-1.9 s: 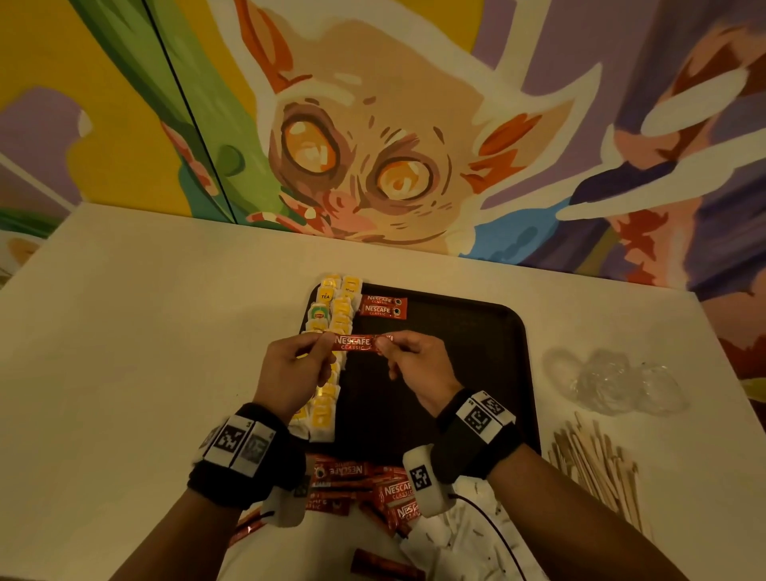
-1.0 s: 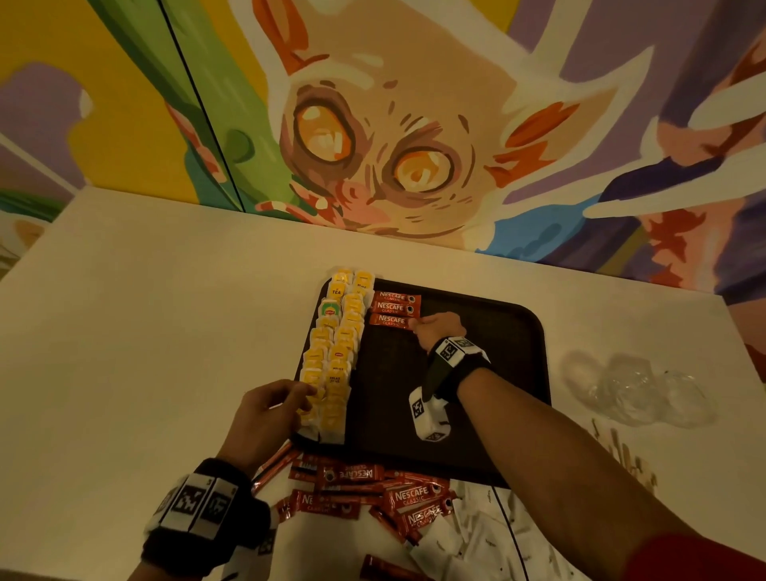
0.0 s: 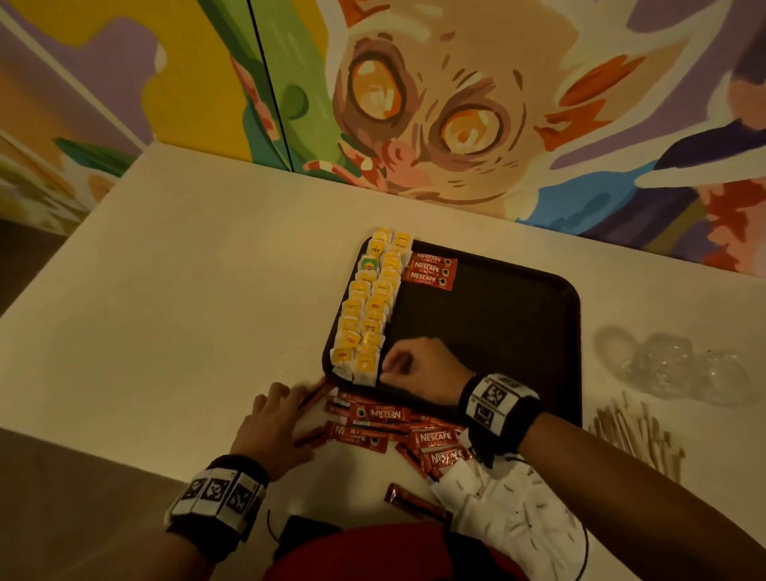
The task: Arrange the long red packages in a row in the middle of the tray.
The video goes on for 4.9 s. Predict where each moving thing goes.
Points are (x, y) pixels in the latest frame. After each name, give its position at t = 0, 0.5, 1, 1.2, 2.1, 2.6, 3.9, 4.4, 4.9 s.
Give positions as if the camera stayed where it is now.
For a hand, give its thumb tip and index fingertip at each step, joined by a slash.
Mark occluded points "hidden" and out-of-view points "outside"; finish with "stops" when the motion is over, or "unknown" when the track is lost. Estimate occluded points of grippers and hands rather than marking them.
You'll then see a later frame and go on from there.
red Nescafe sachet: (381, 412) (370, 415) (367, 430) (367, 434) (392, 373) (413, 351) (425, 294) stops
red Nescafe sachet: (314, 395) (323, 409) (322, 397) (320, 394) (324, 354) hidden (343, 316) stops
left hand: (321, 449)/(309, 387) (304, 422)/(301, 422) (311, 422)/(308, 407) (309, 416)/(303, 398) (341, 357)/(344, 380) (380, 351)/(380, 369) (361, 309)/(365, 330) stops
right hand: (378, 379)/(381, 371) (372, 415)/(369, 399) (369, 430)/(378, 421) (366, 425)/(374, 420) (395, 360)/(391, 362) (421, 342)/(415, 337) (447, 295)/(450, 296) (450, 295)/(453, 297) (445, 299)/(455, 303)

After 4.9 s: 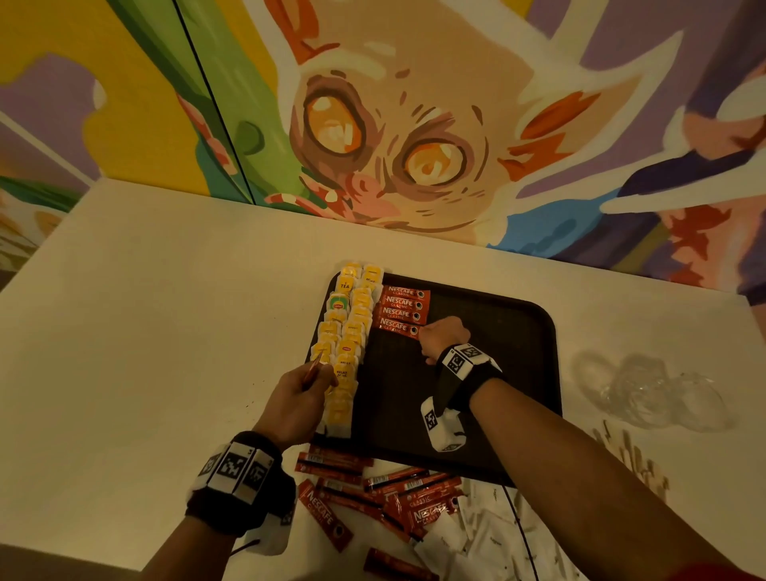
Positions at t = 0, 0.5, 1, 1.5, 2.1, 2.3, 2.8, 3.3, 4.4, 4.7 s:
red Nescafe sachet: hidden hidden hidden hidden (332, 375) (339, 381) (351, 378) (355, 410) (379, 363) (377, 367)
red Nescafe sachet: (311, 373) (313, 370) (314, 370) (307, 350) (288, 350) (302, 344) (297, 336) (352, 358) (354, 377) (342, 378)
left hand: (329, 366)/(335, 387) (330, 366)/(336, 387) (330, 363)/(336, 386) (331, 352)/(342, 370) (318, 334)/(345, 341) (320, 347)/(347, 342) (313, 339)/(338, 344) (341, 362)/(354, 360) (359, 378)/(365, 392) (350, 374)/(355, 391)
right hand: (420, 333)/(430, 335) (421, 330)/(429, 334) (421, 327)/(428, 334) (411, 325)/(412, 328) (336, 388)/(332, 391) (345, 388)/(340, 390) (363, 393)/(363, 388) (353, 388)/(347, 388) (372, 367)/(370, 360) (387, 362)/(379, 365)

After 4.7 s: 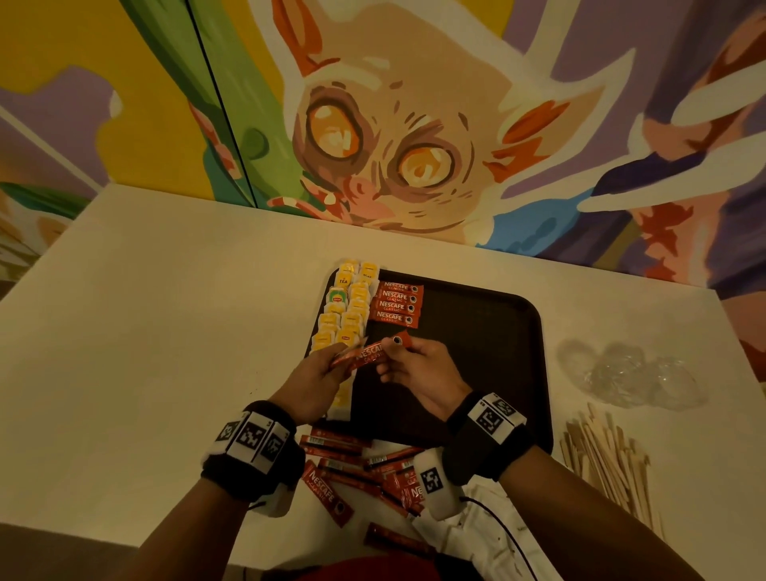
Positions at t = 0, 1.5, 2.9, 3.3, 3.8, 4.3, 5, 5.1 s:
red Nescafe sachet: (376, 350) (392, 329) hidden (392, 328) stops
red Nescafe sachet: (343, 358) (323, 351) (365, 343) (372, 345) (393, 342) stops
left hand: (351, 354)/(356, 370) (333, 350)/(332, 375) (370, 364)/(365, 381) (344, 350)/(350, 368) (344, 365)/(351, 383) (342, 369)/(349, 387) stops
right hand: (385, 342)/(378, 345) (402, 334)/(406, 341) (369, 332)/(371, 336) (389, 341)/(386, 337) (414, 342)/(412, 341) (405, 337)/(408, 344) (396, 337)/(407, 350) (397, 336)/(413, 346)

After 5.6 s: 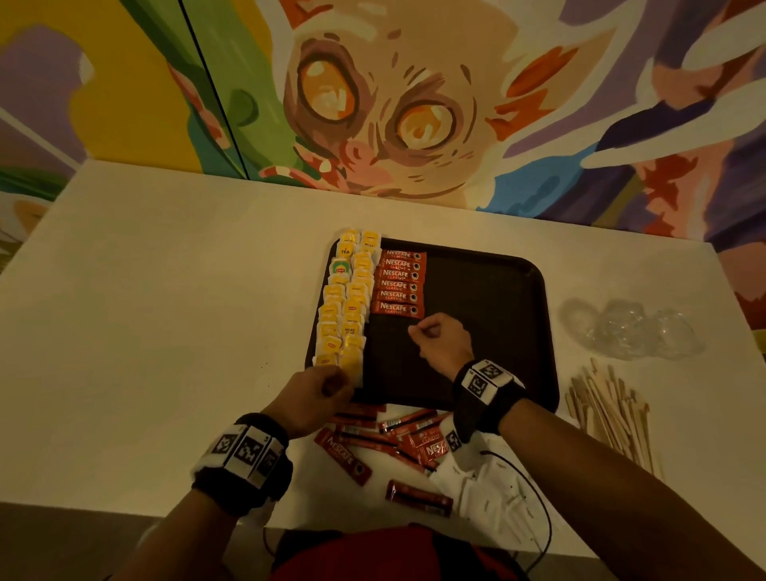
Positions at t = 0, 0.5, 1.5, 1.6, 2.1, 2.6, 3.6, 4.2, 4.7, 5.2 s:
red Nescafe sachet: (407, 420) (402, 426) (378, 418) (383, 414) (403, 360) (393, 380) (399, 324) stops
red Nescafe sachet: hidden (368, 444) (358, 388) (353, 380) (359, 373) (353, 335) (322, 329) (318, 332) (326, 334) (360, 334)
left hand: (351, 387)/(349, 390) (365, 446)/(375, 419) (355, 400)/(353, 389) (352, 393)/(351, 378) (385, 379)/(383, 388) (385, 339)/(386, 339) (348, 330)/(349, 347) (344, 332)/(343, 347) (351, 333)/(349, 350) (365, 344)/(371, 343)
right hand: (409, 327)/(417, 327) (407, 425)/(399, 411) (393, 418)/(391, 415) (390, 411)/(390, 410) (406, 359)/(402, 368) (386, 369)/(382, 371) (424, 324)/(424, 316) (421, 318)/(425, 316) (419, 317)/(427, 315) (374, 310)/(374, 318)

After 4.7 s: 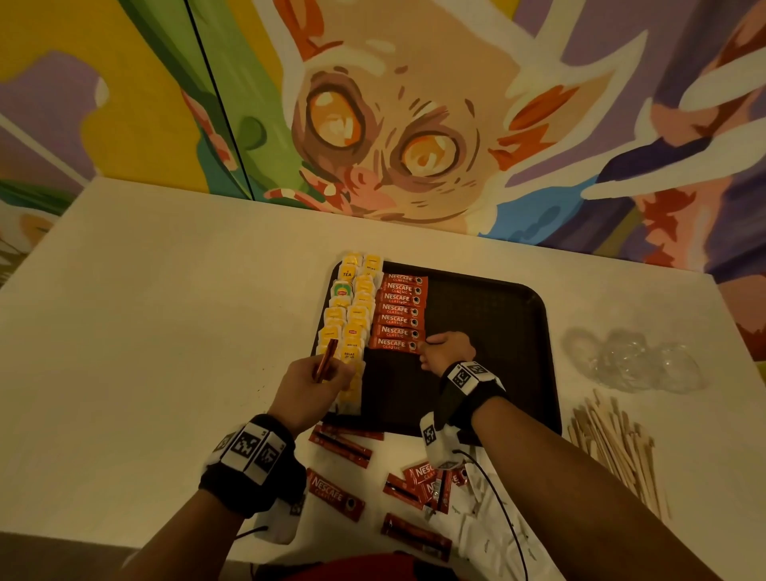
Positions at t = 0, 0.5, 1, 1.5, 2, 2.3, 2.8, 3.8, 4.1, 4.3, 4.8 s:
red Nescafe sachet: (326, 361) (360, 360) (377, 369) (394, 358) stops
red Nescafe sachet: (405, 491) (405, 491) (405, 491) (405, 491) (405, 491) (405, 491) (405, 491) (387, 478) (396, 466) (402, 432) (407, 395)
red Nescafe sachet: (335, 495) (335, 495) (335, 495) (335, 495) (335, 495) (335, 495) (335, 495) (345, 444) (348, 428) (350, 418) (366, 393)
red Nescafe sachet: (341, 446) (341, 446) (341, 446) (341, 446) (341, 446) (341, 446) (341, 446) (357, 465) (358, 447) (345, 416) (361, 389)
left hand: (350, 359)/(348, 377) (365, 371)/(371, 370) (354, 363)/(362, 360) (345, 367)/(349, 361) (336, 391)/(345, 383) (337, 393)/(345, 385) (337, 407)/(344, 398) (342, 480)/(348, 450) (348, 465)/(357, 437) (350, 429)/(357, 407) (384, 395)/(384, 406)
right hand: (420, 342)/(428, 340) (375, 336)/(374, 344) (400, 362)/(393, 357) (420, 357)/(420, 354) (418, 354)/(421, 360) (419, 352)/(420, 360) (416, 350)/(419, 367) (390, 486)/(391, 475) (396, 446)/(392, 444) (410, 418)/(405, 421) (423, 389)/(418, 389)

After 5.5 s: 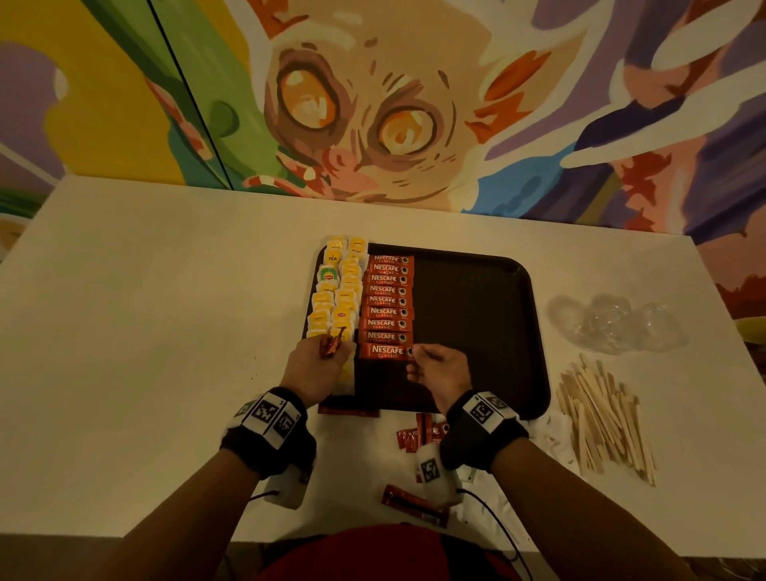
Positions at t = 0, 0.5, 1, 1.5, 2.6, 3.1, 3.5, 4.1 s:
red Nescafe sachet: (332, 347) (325, 347) (329, 352) (330, 353) (366, 368) (384, 369) (386, 366) (390, 364)
red Nescafe sachet: (327, 344) (321, 345) (325, 348) (326, 351) (341, 367) (343, 363) (343, 357) (331, 352)
left hand: (348, 338)/(345, 344) (342, 340)/(341, 349) (349, 344)/(347, 347) (352, 344)/(350, 348) (358, 370)/(363, 370) (363, 365)/(368, 363) (360, 364)/(362, 366) (346, 354)/(336, 377)
right hand: (414, 348)/(410, 346) (409, 349)/(410, 348) (411, 343)/(413, 343) (405, 342)/(415, 340) (387, 363)/(381, 358) (384, 374)/(381, 367) (395, 364)/(388, 367) (413, 365)/(413, 360)

